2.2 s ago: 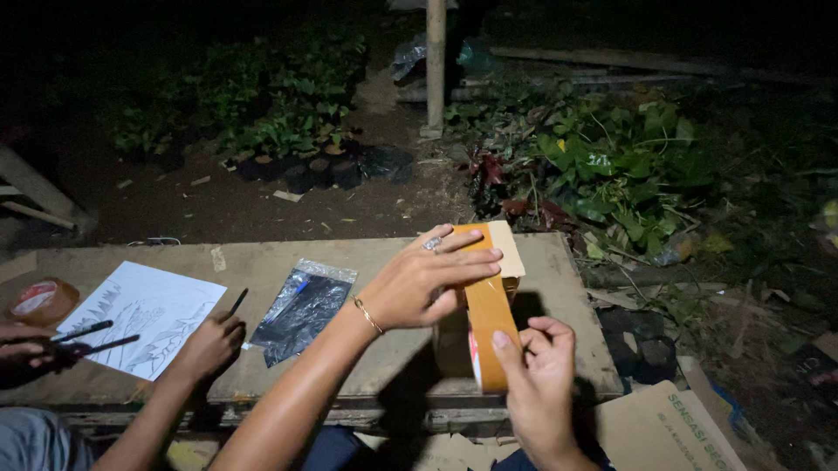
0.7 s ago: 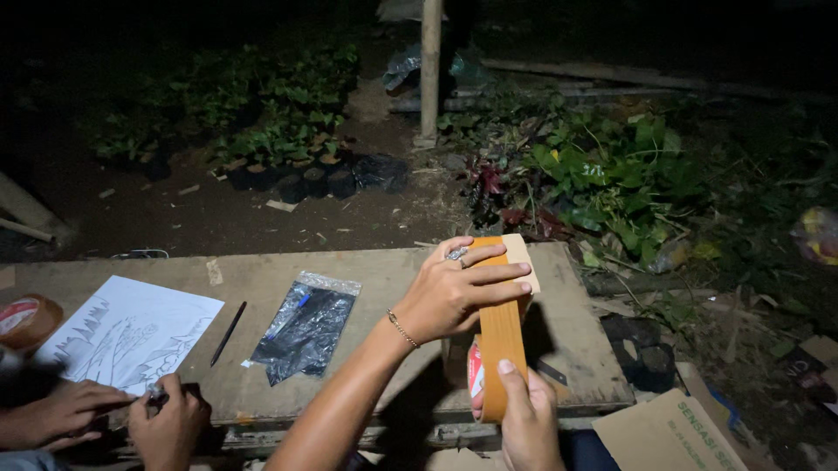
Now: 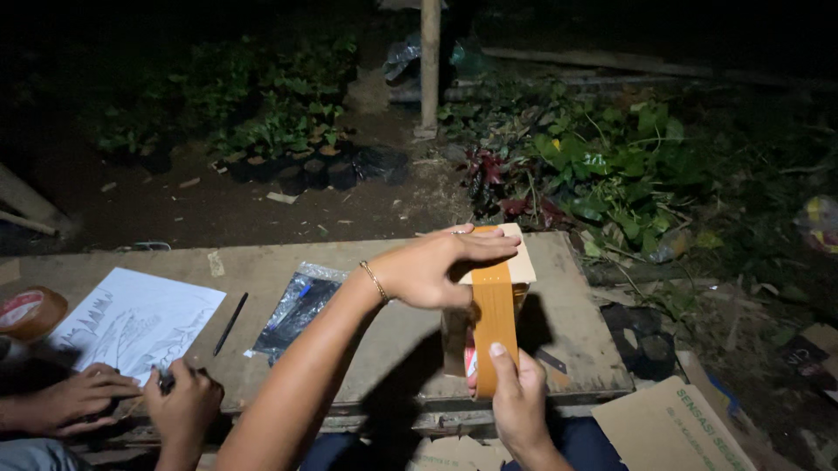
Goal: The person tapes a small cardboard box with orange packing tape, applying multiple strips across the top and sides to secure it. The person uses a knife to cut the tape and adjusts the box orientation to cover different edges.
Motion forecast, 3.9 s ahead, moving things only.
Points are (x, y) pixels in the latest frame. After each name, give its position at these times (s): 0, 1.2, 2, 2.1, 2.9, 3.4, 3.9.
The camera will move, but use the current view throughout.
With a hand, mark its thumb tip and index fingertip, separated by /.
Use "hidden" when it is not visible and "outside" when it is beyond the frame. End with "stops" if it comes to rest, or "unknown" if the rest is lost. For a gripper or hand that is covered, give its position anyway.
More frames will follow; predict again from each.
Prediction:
small cardboard box: (484, 296) (485, 278) (486, 309) stops
orange packing tape roll: (492, 365) (490, 369) (494, 381) (494, 381) (494, 382) (486, 379) (487, 378)
small knife blade: (551, 361) (551, 361) hidden hidden (518, 322) (510, 332) (490, 329)
left hand: (468, 302)/(515, 246) (561, 294)/(509, 256) (464, 312)/(442, 293) (473, 339)/(438, 318) (483, 343)/(492, 334) (481, 338)/(494, 331) (484, 336)/(496, 331)
right hand: (498, 344)/(478, 350) (490, 357)/(478, 359) (539, 377)/(542, 365) (535, 369)/(537, 359) (542, 344)/(534, 318) (537, 367)/(523, 326) (526, 357)/(502, 325)

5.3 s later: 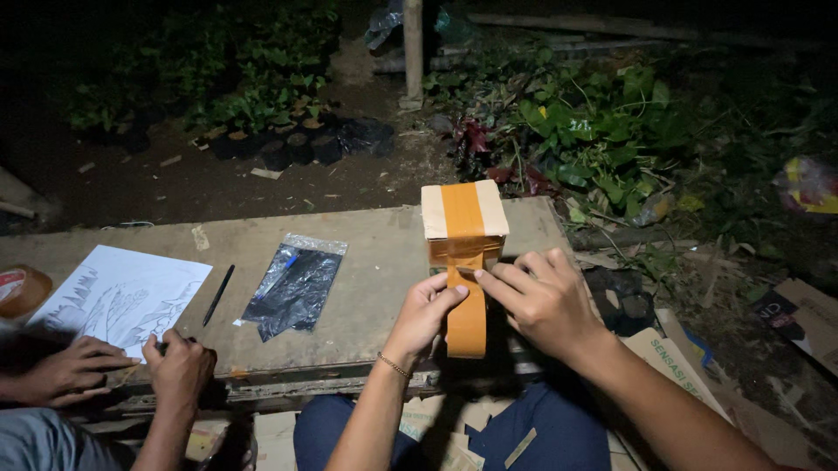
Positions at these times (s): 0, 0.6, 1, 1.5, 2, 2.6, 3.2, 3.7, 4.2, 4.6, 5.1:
orange packing tape roll: (465, 323) (456, 329) (458, 337) (461, 334) (460, 334) (455, 336) (434, 347) stops
small knife blade: (467, 271) (508, 273) (513, 319) hidden hidden hidden (532, 326) stops
left hand: (464, 288)/(476, 280) (456, 296)/(468, 286) (461, 306)/(473, 295) (464, 302)/(475, 294) (466, 304)/(480, 295) (463, 306)/(477, 301) (440, 318)/(456, 309) (445, 318)/(459, 307) (441, 317)/(458, 310) (443, 324)/(459, 318) (444, 323)/(458, 318)
right hand: (504, 293)/(481, 270) (539, 298)/(528, 280) (519, 315)/(521, 299) (448, 249)/(478, 191) (475, 254)/(485, 196) (446, 260)/(494, 201) (489, 238)/(485, 173) (510, 234)/(483, 184) (502, 230)/(477, 182) (462, 261)/(488, 192) (451, 283)/(476, 241)

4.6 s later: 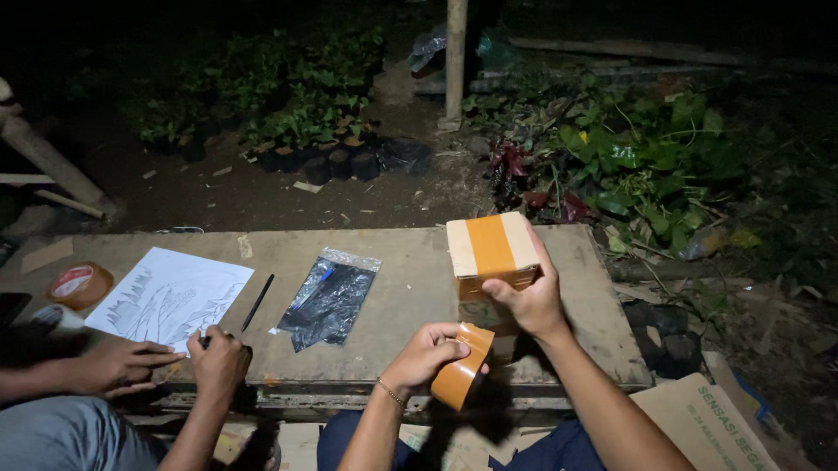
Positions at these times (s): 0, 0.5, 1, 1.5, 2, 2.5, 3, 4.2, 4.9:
orange packing tape roll: (458, 373) (457, 374) (496, 355) (518, 351) (514, 328) (526, 330) (554, 228) (556, 219) (560, 218)
left hand: (465, 348)/(482, 342) (466, 347)/(481, 343) (473, 330)/(482, 314) (475, 314)/(480, 311) (473, 304)/(474, 299) (469, 305)/(472, 310) (437, 224)/(442, 229) (446, 236)/(452, 243) (465, 247)/(472, 254)
right hand: (487, 287)/(517, 218) (476, 307)/(502, 266) (494, 387)/(524, 331) (535, 384)/(537, 335) (531, 347)/(525, 298) (555, 364)/(571, 298) (532, 225)/(510, 190) (517, 224)/(507, 191) (525, 211)/(511, 192)

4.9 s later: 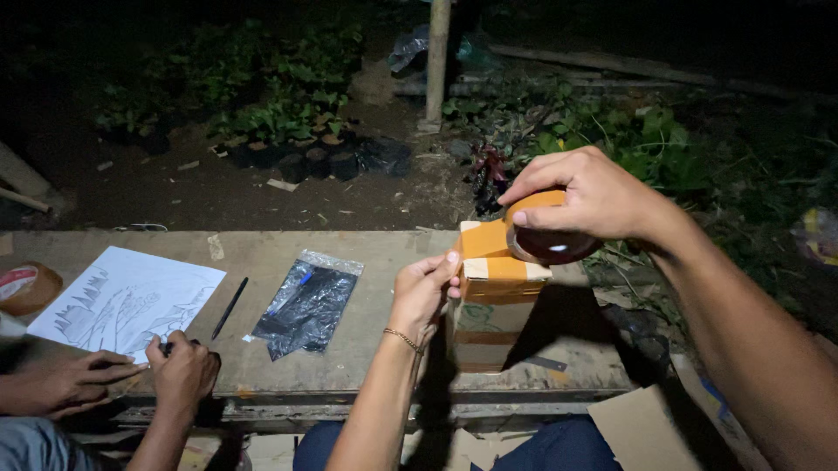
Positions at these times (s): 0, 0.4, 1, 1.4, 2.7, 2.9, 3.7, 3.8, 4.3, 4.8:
small cardboard box: (495, 298) (495, 298) (501, 286) (500, 287) (497, 291) (498, 295) (504, 296) (505, 301) (534, 268) (512, 257)
orange packing tape roll: (553, 229) (551, 228) (545, 229) (549, 228) (594, 240) (600, 260) (565, 300) (566, 317) (524, 343) (521, 326)
left hand: (454, 255)/(461, 262) (452, 267)/(458, 285) (452, 237)/(430, 184) (457, 267)/(439, 213) (525, 282)/(483, 188) (523, 282)/(486, 195) (523, 285)/(527, 223) (516, 285)/(535, 234) (509, 281)/(559, 239) (518, 254)/(530, 227)
right hand: (521, 222)/(507, 202) (520, 224)/(504, 203) (517, 221)/(504, 198) (517, 221)/(506, 201) (578, 202)/(583, 223) (587, 211)/(588, 231) (577, 264)/(563, 266) (582, 274)/(565, 276) (542, 316)/(514, 321) (537, 309)/(508, 318)

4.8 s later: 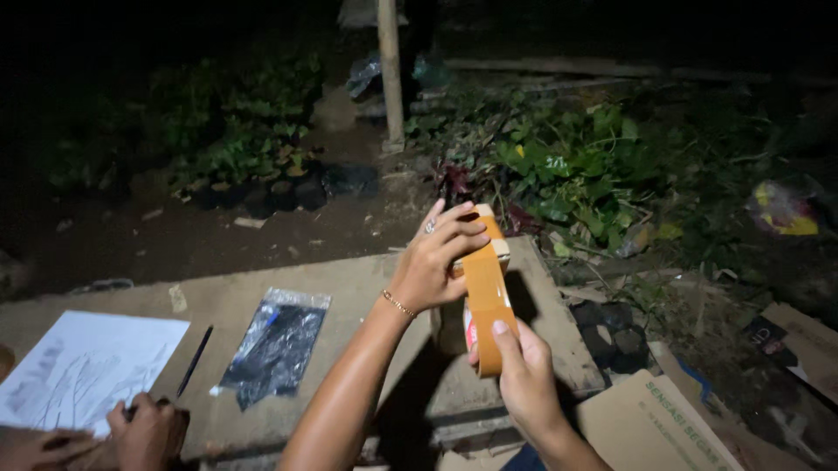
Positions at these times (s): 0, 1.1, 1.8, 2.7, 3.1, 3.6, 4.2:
small cardboard box: (469, 275) (477, 296) (477, 314) (484, 311) (480, 304) (477, 328) (477, 328)
orange packing tape roll: (491, 341) (496, 386) (495, 376) (493, 387) (487, 385) stops
small knife blade: hidden hidden hidden hidden hidden (534, 334) (520, 350)
left hand: (477, 271)/(483, 243) (491, 308)/(504, 289) (526, 238)/(491, 244) (569, 313)/(509, 282) (558, 301)/(504, 274) (464, 328)/(444, 300) (478, 367)/(467, 343)
right hand: (502, 325)/(476, 335) (506, 371)/(481, 358) (500, 363)/(483, 365) (494, 368)/(482, 378) (530, 368)/(531, 364) (534, 349)/(536, 337) (518, 359)/(503, 343)

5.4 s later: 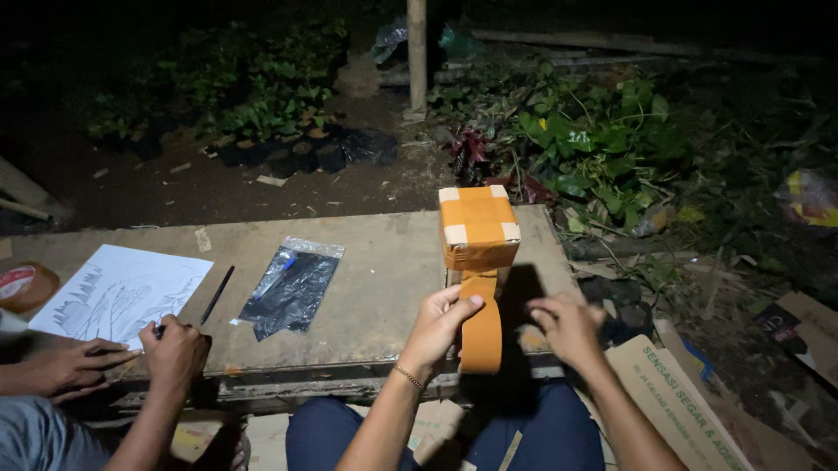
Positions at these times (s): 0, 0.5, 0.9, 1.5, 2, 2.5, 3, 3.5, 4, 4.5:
small cardboard box: (478, 251) (478, 251) (471, 249) (467, 250) (473, 255) (441, 272) (398, 289) (405, 319) (406, 301) (408, 298)
orange packing tape roll: (479, 339) (477, 337) (473, 335) (463, 363) (461, 366) (454, 373) (447, 401) (445, 361) (451, 357) (482, 351)
left hand: (477, 300)/(487, 301) (475, 301)/(485, 293) (471, 302)/(481, 291) (473, 330)/(483, 327) (469, 331)/(480, 327) (458, 340)/(470, 332) (454, 364)/(465, 360) (438, 329)/(447, 332) (443, 325)/(453, 318) (476, 305)/(485, 321)
right hand: (535, 316)/(532, 308) (503, 262)/(534, 209) (456, 269)/(498, 203) (477, 264)/(495, 210) (466, 285)/(499, 184) (445, 272)/(420, 190) (453, 296)/(470, 240) (476, 331)/(468, 298) (472, 329)/(469, 299) (473, 384)/(476, 367)

